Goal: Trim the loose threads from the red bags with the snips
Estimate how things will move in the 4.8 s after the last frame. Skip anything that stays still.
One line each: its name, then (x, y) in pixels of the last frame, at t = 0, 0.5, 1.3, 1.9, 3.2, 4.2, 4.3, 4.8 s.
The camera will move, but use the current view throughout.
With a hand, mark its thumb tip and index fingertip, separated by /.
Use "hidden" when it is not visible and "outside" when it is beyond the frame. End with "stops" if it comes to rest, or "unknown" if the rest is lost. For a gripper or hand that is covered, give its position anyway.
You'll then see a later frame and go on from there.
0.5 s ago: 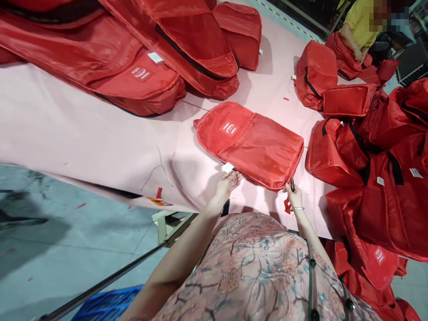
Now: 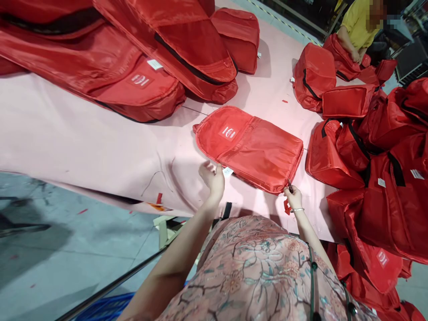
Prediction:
red backpack with white logo: (250, 150) (267, 171) (269, 177) stops
black thread snips: (291, 189) (323, 195) (257, 178) (257, 179) (256, 177) (275, 163) (275, 164) (261, 178)
left hand: (220, 164)/(215, 160) (257, 189)/(257, 190) (240, 176)/(243, 173) (240, 176)/(243, 175) (248, 179)/(244, 175) (244, 179)/(244, 176) (246, 178)/(247, 174) (247, 174)/(249, 176)
right hand: (286, 187)/(286, 191) (320, 194)/(321, 197) (259, 182)/(261, 179) (258, 183)/(260, 180) (262, 171)/(259, 179) (278, 157)/(273, 164) (276, 166)/(274, 170) (263, 182)/(264, 179)

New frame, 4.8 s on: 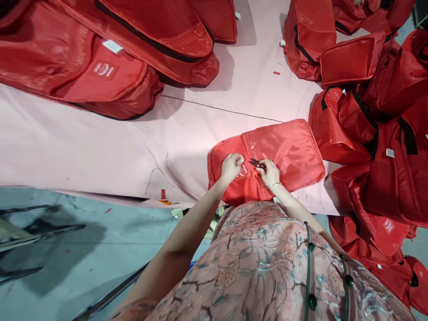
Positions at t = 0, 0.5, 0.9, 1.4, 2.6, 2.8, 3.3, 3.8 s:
red backpack with white logo: (267, 160) (267, 160) (267, 159) (267, 158) (257, 164) (257, 164) (253, 165) (257, 166)
black thread snips: (256, 163) (251, 163) (257, 161) (257, 161) (211, 146) (208, 146) (206, 139) (219, 171)
left hand: (241, 160)/(243, 162) (241, 161)/(244, 163) (235, 156)/(237, 159) (228, 145)/(226, 150) (205, 157)/(209, 156) (205, 157)/(210, 155) (195, 162)/(199, 162) (211, 183)/(206, 180)
right hand: (259, 167)/(259, 163) (254, 165)/(254, 163) (259, 164)/(259, 162) (260, 164)/(259, 163) (210, 148)/(213, 145) (208, 148)/(211, 144) (204, 143)/(209, 141) (219, 174)/(221, 169)

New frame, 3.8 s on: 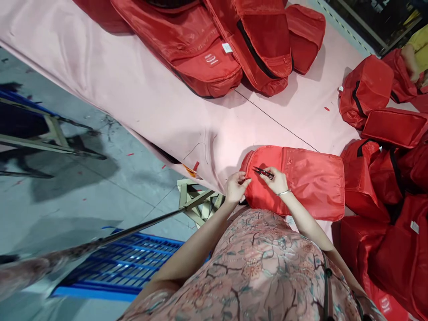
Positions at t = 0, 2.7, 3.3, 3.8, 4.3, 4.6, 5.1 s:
red backpack with white logo: (293, 183) (264, 155) (252, 154) (271, 165) (286, 174) stops
black thread snips: (262, 172) (310, 196) (310, 159) (311, 173) (314, 187) (315, 197) (312, 186)
left hand: (249, 179)/(245, 175) (291, 156)/(287, 151) (294, 183)/(287, 162) (283, 197)/(292, 186) (310, 196)/(298, 179) (302, 192)/(298, 178) (302, 192)/(297, 179)
right hand: (261, 175)/(263, 172) (305, 193)/(303, 200) (307, 160)/(305, 161) unknown

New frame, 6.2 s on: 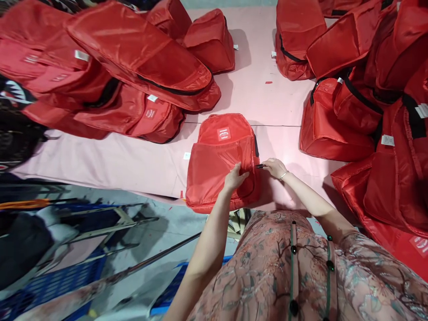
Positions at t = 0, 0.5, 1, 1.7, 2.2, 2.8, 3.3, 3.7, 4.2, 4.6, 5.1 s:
red backpack with white logo: (223, 163) (220, 164) (215, 165) (209, 168) (212, 162) (214, 162) (213, 162) (212, 162) (213, 162) (210, 163) (209, 162)
black thread snips: (261, 166) (259, 165) (256, 171) (251, 181) (267, 176) (248, 179) (245, 182) stops
left hand: (248, 173)/(243, 163) (247, 173)/(241, 163) (240, 178)/(236, 169) (206, 205)/(197, 193) (235, 195)/(238, 190) (235, 188)/(239, 189) (235, 188)/(240, 187) (234, 189)/(240, 187) (235, 188)/(240, 187) (236, 192)/(239, 189) (242, 191)/(245, 189)

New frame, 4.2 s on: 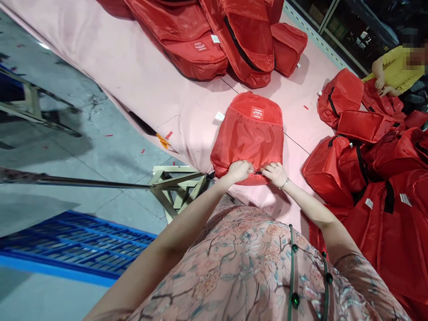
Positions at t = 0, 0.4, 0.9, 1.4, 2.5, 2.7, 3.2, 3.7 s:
black thread snips: (259, 172) (265, 172) (264, 173) (269, 174) (279, 178) (279, 178) (260, 181) (256, 180)
left hand: (249, 170)/(251, 172) (252, 174)/(253, 174) (257, 176)/(256, 177) (250, 179)/(252, 175) (242, 174)/(248, 171) (241, 174)/(246, 173) (245, 172)/(249, 174) (246, 173)/(245, 173)
right hand: (264, 173)/(261, 171) (270, 172)/(267, 170) (269, 174)/(265, 172) (269, 177)/(270, 174) (273, 176)/(274, 182) (272, 175)/(272, 181) (257, 184)/(260, 184) (253, 181)/(255, 183)

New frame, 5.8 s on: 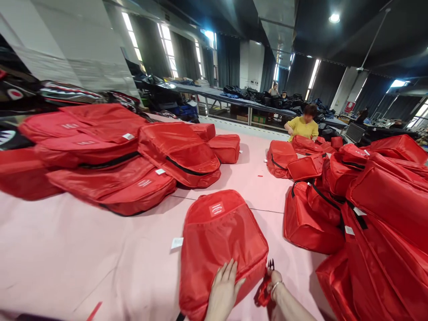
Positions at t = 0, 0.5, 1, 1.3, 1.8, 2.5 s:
red backpack with white logo: (221, 251) (223, 233) (194, 263) stops
black thread snips: hidden (276, 226) (246, 268) (264, 259) (256, 249) (256, 247)
left hand: (242, 279)/(237, 264) (217, 261)/(216, 248) outside outside outside outside

